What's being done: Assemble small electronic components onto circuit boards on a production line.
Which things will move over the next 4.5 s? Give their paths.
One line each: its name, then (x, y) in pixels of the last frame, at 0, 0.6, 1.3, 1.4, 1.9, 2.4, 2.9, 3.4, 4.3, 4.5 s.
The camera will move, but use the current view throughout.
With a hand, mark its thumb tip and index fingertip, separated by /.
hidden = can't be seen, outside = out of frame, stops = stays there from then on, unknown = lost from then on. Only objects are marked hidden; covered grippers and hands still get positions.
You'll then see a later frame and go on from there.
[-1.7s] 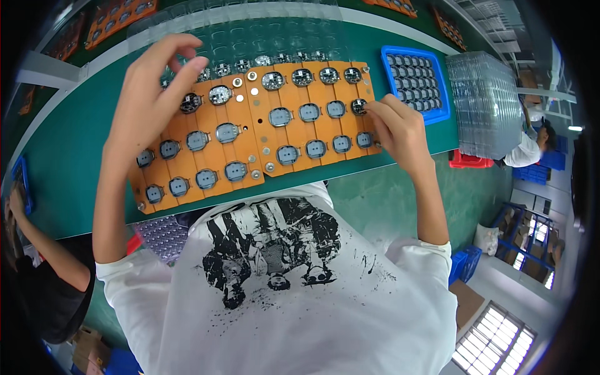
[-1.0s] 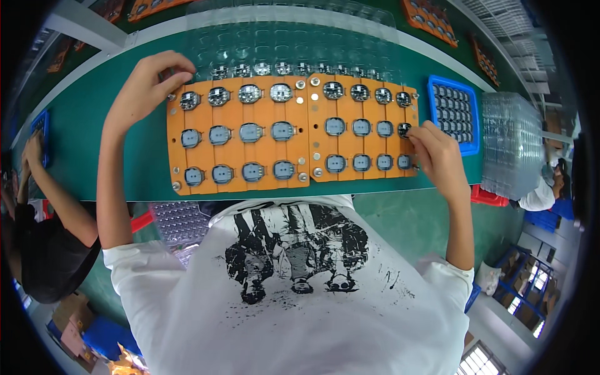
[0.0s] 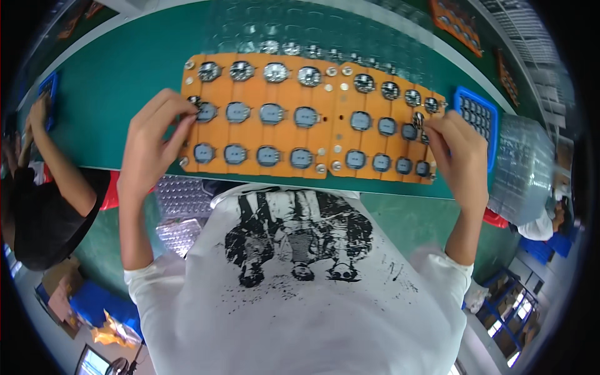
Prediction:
orange twelve-slot fixture board: (257, 115) (257, 115) (257, 115) (257, 115) (257, 115) (248, 114) (262, 1) outside (277, 1) (277, 1)
orange twelve-slot fixture board: (394, 127) (394, 127) (394, 127) (394, 127) (394, 127) (391, 125) (408, 39) (383, 12) (404, 33) (404, 33)
small round circuit module: (194, 102) (207, 104) (203, 108) (208, 107) outside stops
small round circuit module: (418, 121) (407, 125) (407, 125) (408, 126) (418, 38) stops
left hand: (188, 119)/(186, 112) (188, 118)/(188, 112) (194, 121)/(193, 117) (195, 121)/(195, 115) (159, 107)/(170, 93) (171, 87)/(184, 99) outside outside (172, 6)/(172, 10) (242, 77)/(242, 73)
right hand: (425, 128)/(426, 122) (421, 145)/(415, 134) (417, 138)/(418, 131) (415, 138)/(417, 132) (449, 134)/(448, 116) (442, 129)/(431, 127) (455, 46)/(439, 42) (424, 18)/(417, 24) (443, 76)/(444, 71) (388, 103)/(391, 99)

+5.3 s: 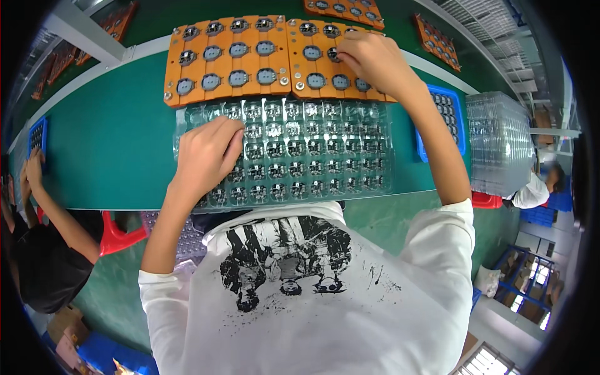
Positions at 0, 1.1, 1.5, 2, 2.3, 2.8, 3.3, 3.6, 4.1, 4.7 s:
small round circuit module: hidden (195, 48) (223, 47) (221, 48) (215, 50) stops
small round circuit module: hidden (330, 73) (316, 51) (314, 50) stops
left hand: (237, 134)/(238, 131) (187, 55)/(184, 51) (215, 48)/(214, 44) (210, 48)/(207, 48) (253, 116)/(251, 106) (240, 42)/(237, 38) (234, 43)/(234, 41) (237, 47)/(237, 43) (270, 114)/(264, 106) (161, 82)/(159, 78)
right hand: (343, 55)/(344, 51) (343, 86)/(345, 83) (324, 51)/(324, 47) (320, 49)/(322, 45) (324, 113)/(327, 109) (287, 37)/(290, 35) (271, 41)/(276, 41) (267, 45)/(271, 43) (303, 108)/(306, 106) (390, 85)/(389, 80)

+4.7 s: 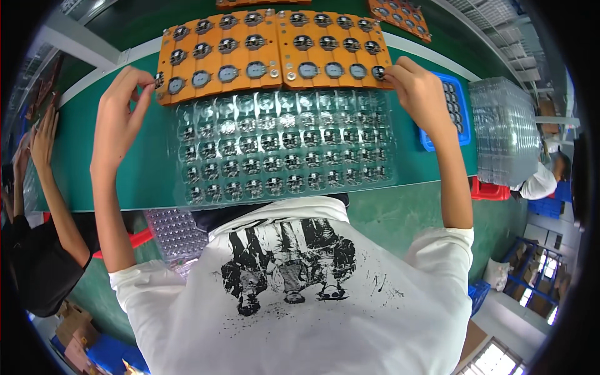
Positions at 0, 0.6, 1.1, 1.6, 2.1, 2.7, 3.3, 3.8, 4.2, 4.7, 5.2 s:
small round circuit module: (159, 80) (175, 85) stops
small round circuit module: hidden hidden hidden hidden (174, 107) (197, 81) (203, 79) (197, 82) stops
small round circuit module: hidden hidden hidden hidden (387, 98) (361, 73) stops
small round circuit module: hidden hidden hidden hidden hidden hidden hidden hidden hidden (219, 74) (233, 74)
left hand: (149, 87)/(147, 84) (166, 89)/(167, 84) (174, 89)/(172, 85) (178, 145)/(178, 134) (168, 119)/(166, 113) (191, 83)/(187, 77) (194, 83)/(192, 76) (177, 133)/(178, 121) (195, 143)/(193, 133) (212, 76)/(210, 73) (226, 75)/(226, 73)
right hand: (393, 77)/(391, 72) (393, 75)/(390, 72) (391, 76)/(389, 72) (384, 127)/(383, 119) (394, 105)/(393, 98) (372, 76)/(372, 71) (369, 73)/(369, 70) (381, 94)/(379, 84) (376, 128)/(375, 119) (356, 74)/(358, 69) (344, 74)/(347, 70)

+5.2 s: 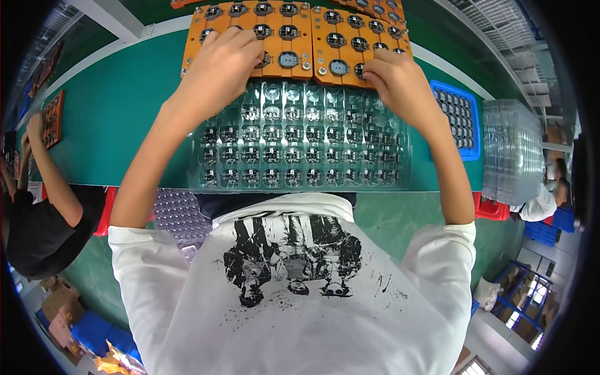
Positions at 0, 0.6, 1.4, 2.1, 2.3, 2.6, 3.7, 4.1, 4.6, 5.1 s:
small round circuit module: hidden hidden hidden hidden hidden hidden (406, 137) (395, 143) stops
left hand: (253, 59)/(254, 58) (252, 58)/(252, 53) (207, 145)/(210, 129) (254, 122)/(249, 115) (277, 81)/(273, 77) (278, 58)/(275, 54) (284, 60)/(277, 61) (267, 52)/(267, 37) (235, 32)/outside (242, 32)/(233, 0)
right hand: (368, 74)/(371, 70) (367, 74)/(370, 68) (360, 74)/(359, 67) (351, 72)/(351, 64) (407, 103)/(408, 96) (407, 161)/(406, 152) (415, 145)/(414, 139) (408, 146)/(405, 137) (368, 49)/(384, 17) (364, 40)/(381, 13)

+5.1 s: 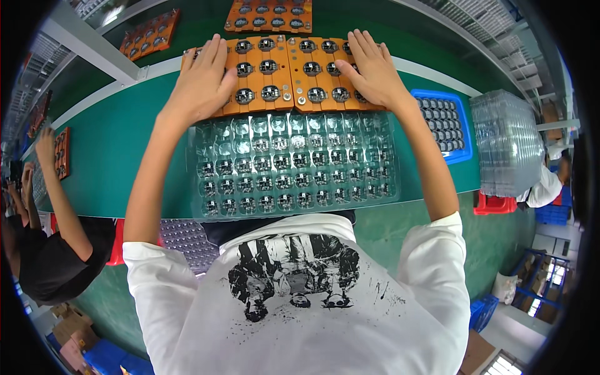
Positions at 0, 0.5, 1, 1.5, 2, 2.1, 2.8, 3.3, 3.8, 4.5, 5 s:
orange twelve-slot fixture board: (234, 72) (234, 72) (234, 72) (234, 72) (241, 74) (233, 77) (286, 27) (291, 31) (292, 36) (257, 21) (257, 21)
orange twelve-slot fixture board: (342, 71) (342, 71) (342, 71) (342, 71) (350, 75) (344, 76) (381, 43) (378, 51) (365, 45) (344, 24) (344, 24)
orange fixture board with yellow tape: (270, 15) (270, 15) (270, 15) (270, 15) (270, 15) (270, 15) (270, 15) (270, 15) (270, 15) (171, 29) (166, 41)
orange twelve-slot fixture board: (150, 35) (150, 35) (150, 35) (150, 35) (150, 35) (150, 35) (150, 35) (150, 35) (150, 35) (150, 35) (120, 69)
left hand: (229, 70)/(218, 40) (263, 67)/(256, 34) (285, 68)/(276, 34) (243, 42)/(235, 33) (187, 60)/(195, 61) (182, 59)/(192, 60) (243, 8)/(252, 11) (257, 10)/(256, 15) (275, 17)/(268, 23) (58, 87)/(63, 81) (93, 73)/(96, 79)
right hand: (340, 62)/(354, 33) (313, 61)/(322, 30) (301, 66)/(301, 35) (342, 35)/(351, 9) (386, 51)/(376, 53) (385, 51)/(374, 53) (409, 37)/(401, 36) (399, 37)/(395, 41) (391, 31)/(393, 39) (241, 19)/(246, 27) (219, 15)/(242, 21)

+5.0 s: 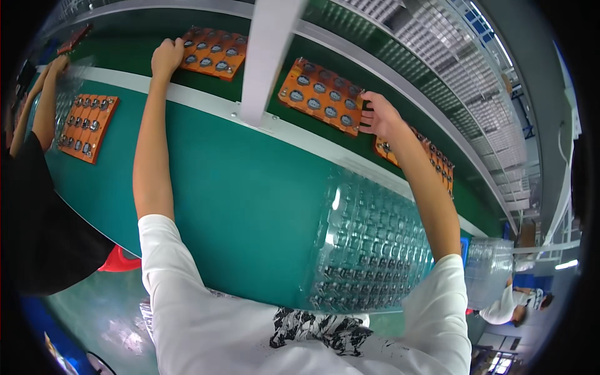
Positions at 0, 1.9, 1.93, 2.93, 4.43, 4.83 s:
orange fixture board with yellow tape: (325, 96) (421, 217) (421, 217) (426, 221) stops
orange twelve-slot fixture board: (212, 53) (318, 210) (324, 207) (357, 190) stops
left hand: (179, 33)/(174, 41) (215, 211)/(226, 195) (237, 201)/(248, 188) (292, 194)/(286, 182) (360, 259)/(360, 255) (313, 273)/(322, 270)
right hand: (361, 92)/(363, 102) (445, 213)/(434, 206) (445, 212)/(435, 204) (447, 237)/(444, 231) (414, 268)/(415, 266) (414, 270)/(416, 268)

